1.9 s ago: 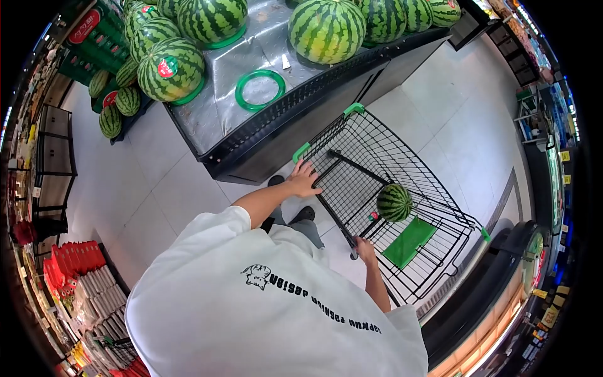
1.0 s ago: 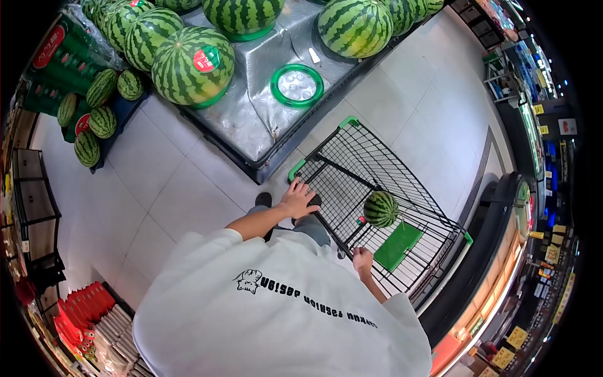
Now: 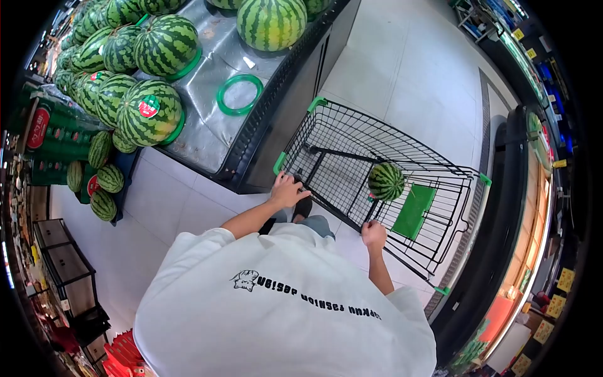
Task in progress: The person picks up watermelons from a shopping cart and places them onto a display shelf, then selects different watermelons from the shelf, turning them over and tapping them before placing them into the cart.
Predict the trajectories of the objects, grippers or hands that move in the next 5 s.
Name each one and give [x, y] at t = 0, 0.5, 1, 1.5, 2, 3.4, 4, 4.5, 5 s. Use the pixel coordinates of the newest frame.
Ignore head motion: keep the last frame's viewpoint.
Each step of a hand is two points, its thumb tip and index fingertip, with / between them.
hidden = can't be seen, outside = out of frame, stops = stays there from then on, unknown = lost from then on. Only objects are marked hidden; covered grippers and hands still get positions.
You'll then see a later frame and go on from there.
wire shopping cart with green trim: [382, 188] [382, 179] [372, 168] [394, 143] stops
dark striped round watermelon: [167, 45] [167, 45] [167, 45] [167, 45] [166, 50] [217, 76] [302, 93] [335, 122] [329, 129]
left hand: [309, 193]/[299, 189] [306, 191]/[297, 187] [296, 166]/[294, 155] [137, 58]/[136, 55] [135, 50]/[156, 55] [207, 113]/[184, 106] [294, 105]/[283, 59] [330, 63]/[343, 77] [314, 109]/[334, 116]
right hand: [368, 222]/[370, 227] [371, 217]/[373, 221] [364, 205]/[366, 207] [248, 72]/[246, 70] [189, 23]/[193, 39] [229, 20]/[198, 13] [334, 69]/[319, 49] [369, 133]/[357, 117] [390, 131]/[382, 130]

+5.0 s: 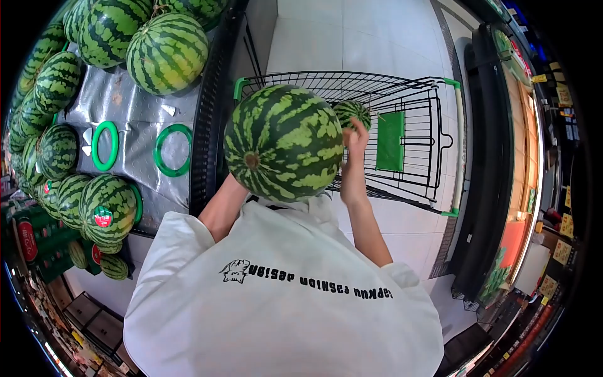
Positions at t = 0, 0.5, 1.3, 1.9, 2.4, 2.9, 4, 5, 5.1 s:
wire shopping cart with green trim: [367, 143] [367, 143] [367, 143] [367, 143] [367, 143] [367, 143] [367, 143] [306, 140] [306, 142]
dark striped round watermelon: [284, 143] [300, 135] [316, 143] [302, 151] [321, 147] [329, 156] [340, 160] stops
left hand: [258, 125]/[283, 125] [242, 115]/[260, 101] [255, 139]/[266, 120] [274, 122]/[291, 129] [305, 121]/[311, 130] [314, 133]/[318, 141] [319, 157]/[319, 157] [271, 192]/[269, 184] [271, 192]/[270, 185]
right hand: [358, 133]/[347, 122] [343, 128]/[320, 123] [348, 111]/[321, 101] [335, 132]/[319, 134] [346, 135]/[333, 137] [348, 141]/[340, 143] [357, 143]/[353, 145] [334, 186]/[340, 188] [334, 186]/[340, 188]

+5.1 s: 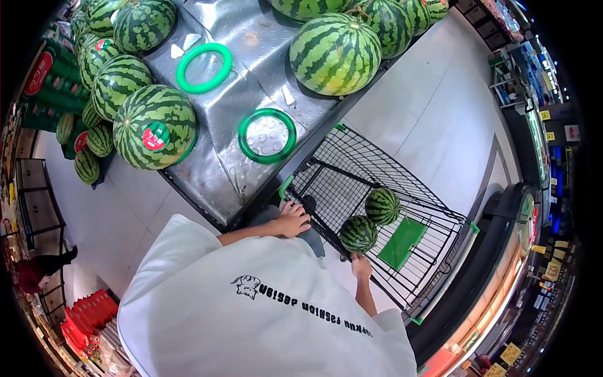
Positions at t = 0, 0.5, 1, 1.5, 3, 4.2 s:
wire shopping cart with green trim: [379, 217] [382, 226] [386, 239] [386, 239] [426, 221] [426, 221]
left hand: [309, 228]/[308, 220] [308, 226]/[306, 222] [308, 231]/[302, 224] [307, 232]/[303, 227] [188, 9]/[230, 10] outside
right hand: [354, 253]/[354, 256] [347, 257]/[346, 258] [353, 260]/[352, 269] [355, 257]/[354, 265] outside outside

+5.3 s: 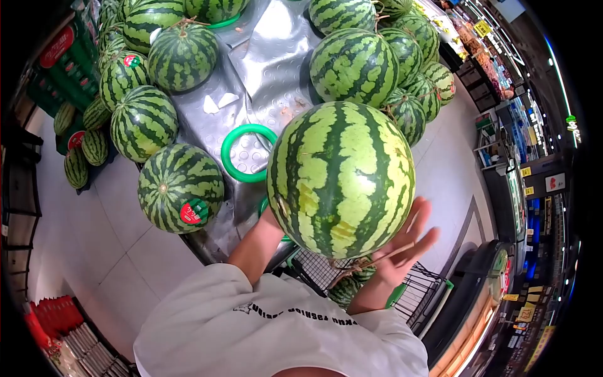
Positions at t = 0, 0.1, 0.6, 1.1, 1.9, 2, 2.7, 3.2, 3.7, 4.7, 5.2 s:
wire shopping cart with green trim: [363, 287] [363, 287] [363, 287] [363, 287] [363, 287] [363, 287] [363, 287] [363, 287] [363, 287] [415, 276] [396, 292]
striped watermelon with long dried stem: [340, 178] [349, 198] [384, 267] [393, 294] [349, 275] [347, 274] [340, 264] [344, 259] [337, 257] [350, 255] [350, 255]
right hand: [373, 255]/[422, 202] [419, 242]/[432, 188] [400, 271]/[388, 248] [396, 279]/[388, 264] [375, 277]/[366, 271] [372, 275]/[363, 270] [362, 267]/[351, 266] [364, 262]/[357, 260] [361, 260]/[352, 261] [337, 292]/[335, 291] [335, 293]/[334, 290]

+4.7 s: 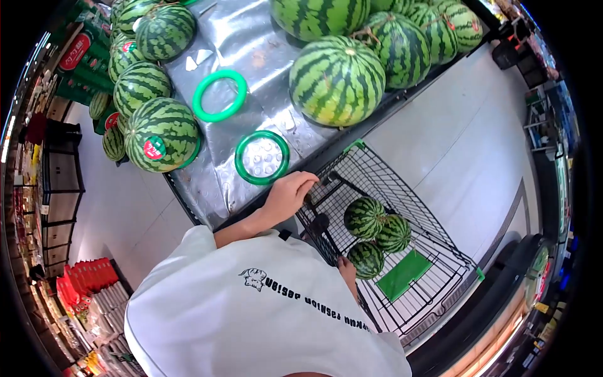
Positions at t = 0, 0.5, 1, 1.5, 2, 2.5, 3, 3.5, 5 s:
wire shopping cart with green trim: [386, 240] [380, 245] [381, 242] [383, 243] [383, 241] [376, 245] [368, 263] [355, 255] [355, 255]
left hand: [311, 182]/[315, 178] [226, 129]/[220, 110] [216, 109]/[213, 98] [238, 139]/[238, 133] [270, 181]/[272, 173] [227, 207]/[224, 212] [210, 275]/[202, 280] [165, 268]/[162, 273] [108, 167]/[104, 173]
right hand: [340, 258]/[340, 257] [338, 258]/[338, 256] [339, 258]/[340, 255] [339, 258]/[340, 256] [341, 258]/[342, 260] [344, 259]/[345, 263] [344, 260]/[347, 263] [274, 230]/[276, 225] [121, 75]/[122, 73]

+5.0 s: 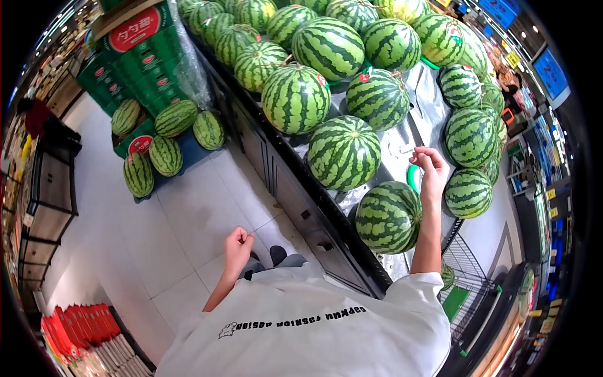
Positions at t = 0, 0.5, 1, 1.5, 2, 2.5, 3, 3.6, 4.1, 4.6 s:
round watermelon with red and green sticker: [388, 217] [388, 217] [388, 217] [388, 217] [388, 217] [387, 220] [387, 218] [418, 226] [422, 241] [411, 260]
left hand: [251, 233]/[244, 242] [246, 172]/[235, 176] [251, 143]/[251, 146] [266, 153]/[280, 159] [330, 196]/[341, 196] [361, 190]/[369, 198] [368, 185]/[377, 194] [413, 207]/[408, 183] [398, 266]/[415, 234] [394, 255]/[409, 227]
right hand: [420, 153]/[416, 149] [414, 130]/[409, 126] [415, 147]/[410, 143] [429, 185]/[421, 182] [451, 239]/[443, 234] [423, 227]/[411, 222] [420, 225]/[409, 218] [440, 228]/[433, 215] [449, 241]/[453, 222] [439, 269]/[439, 245]

